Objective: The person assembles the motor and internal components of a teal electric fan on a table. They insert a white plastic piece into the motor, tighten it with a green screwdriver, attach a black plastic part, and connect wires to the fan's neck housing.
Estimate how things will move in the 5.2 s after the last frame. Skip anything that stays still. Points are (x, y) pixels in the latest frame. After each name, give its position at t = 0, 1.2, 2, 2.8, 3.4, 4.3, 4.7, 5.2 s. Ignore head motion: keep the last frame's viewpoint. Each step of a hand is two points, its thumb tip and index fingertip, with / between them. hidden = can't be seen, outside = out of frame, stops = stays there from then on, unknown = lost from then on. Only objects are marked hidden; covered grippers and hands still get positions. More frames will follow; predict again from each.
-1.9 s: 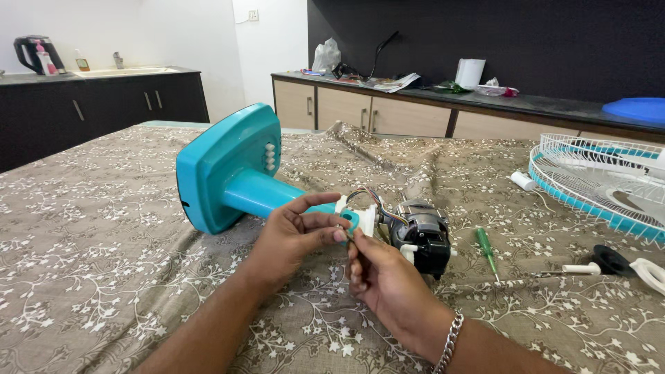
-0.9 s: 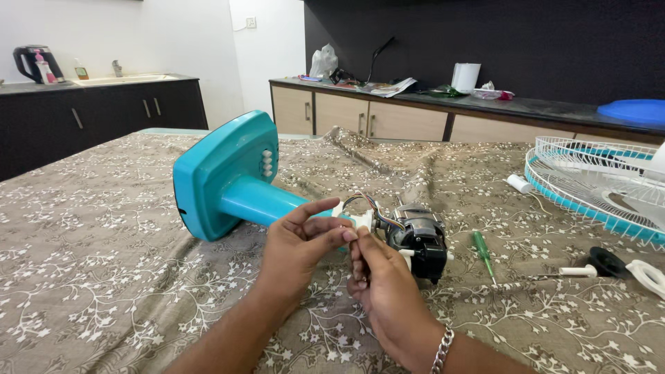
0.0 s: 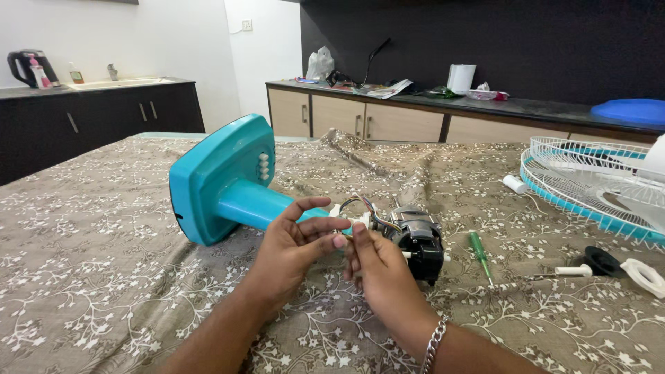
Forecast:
left hand: (336, 238)/(328, 203) (327, 240)/(316, 199) (331, 244)/(332, 220) (338, 248)/(335, 206) (333, 244)/(334, 203) (335, 246)/(343, 235) (325, 234)/(331, 229) (326, 238)/(331, 231)
right hand: (358, 227)/(346, 254) (349, 246)/(347, 252) (354, 241)/(342, 256) (351, 244)/(343, 270) (356, 243)/(348, 273) (365, 238)/(356, 265) (333, 261)/(354, 247) (347, 247)/(352, 249)

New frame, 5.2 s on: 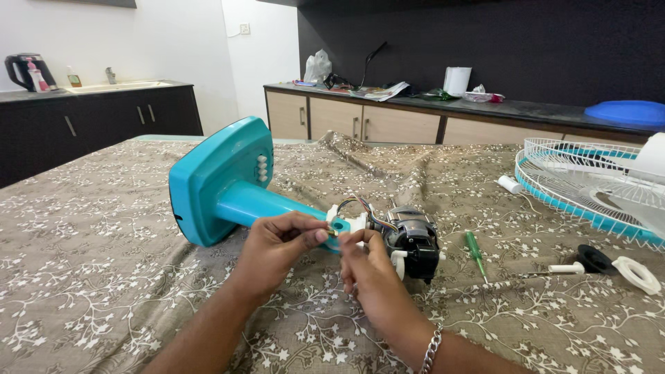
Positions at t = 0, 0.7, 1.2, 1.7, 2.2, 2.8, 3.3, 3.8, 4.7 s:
right hand: (342, 245)/(347, 247) (347, 242)/(343, 241) (342, 240)/(329, 243) (337, 249)/(320, 248) (338, 248)/(326, 241) (351, 232)/(322, 240) (332, 255)/(322, 247) (334, 254)/(321, 247) (338, 253)/(325, 244)

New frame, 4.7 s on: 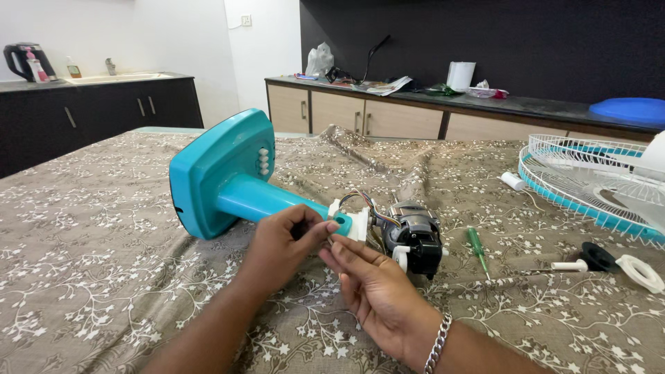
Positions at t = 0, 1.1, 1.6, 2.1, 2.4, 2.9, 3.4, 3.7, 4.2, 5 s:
small metal bolt: (330, 239) (324, 241) (403, 205) hidden hidden hidden (338, 212) (325, 230) hidden hidden
left hand: (330, 227)/(325, 232) (325, 214)/(312, 239) (388, 190)/(395, 167) (434, 186)/(405, 154) (274, 189)/(243, 204) (316, 216)/(303, 246) (327, 226)/(339, 216) (312, 235)/(323, 238) (312, 240)/(320, 234) (328, 234)/(336, 230)
right hand: (342, 250)/(329, 240) (331, 252)/(325, 246) (410, 189)/(382, 213) (489, 177)/(479, 205) (488, 210)/(487, 220) (479, 212)/(489, 220) (353, 208)/(357, 206) (338, 223)/(342, 221) (355, 205)/(361, 200) (349, 220)/(353, 215)

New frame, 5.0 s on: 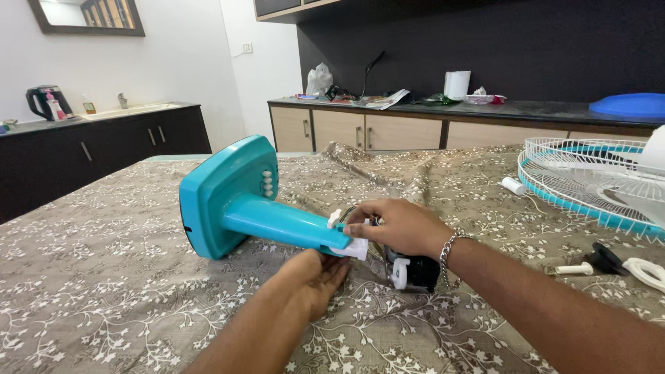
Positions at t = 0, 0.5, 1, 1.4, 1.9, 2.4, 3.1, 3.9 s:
left hand: (330, 249)/(338, 245) (343, 265)/(353, 260) (317, 249)/(331, 251) (326, 247)/(338, 252) (324, 234)/(342, 253) (334, 235)/(339, 244) (333, 233)/(342, 245) (340, 235)/(340, 241)
right hand: (348, 235)/(352, 229) (347, 241)/(345, 230) (345, 242)/(344, 230) (342, 255)/(345, 226) (337, 255)/(344, 226) (340, 257)/(345, 227) (344, 257)/(343, 223) (342, 264)/(347, 224)

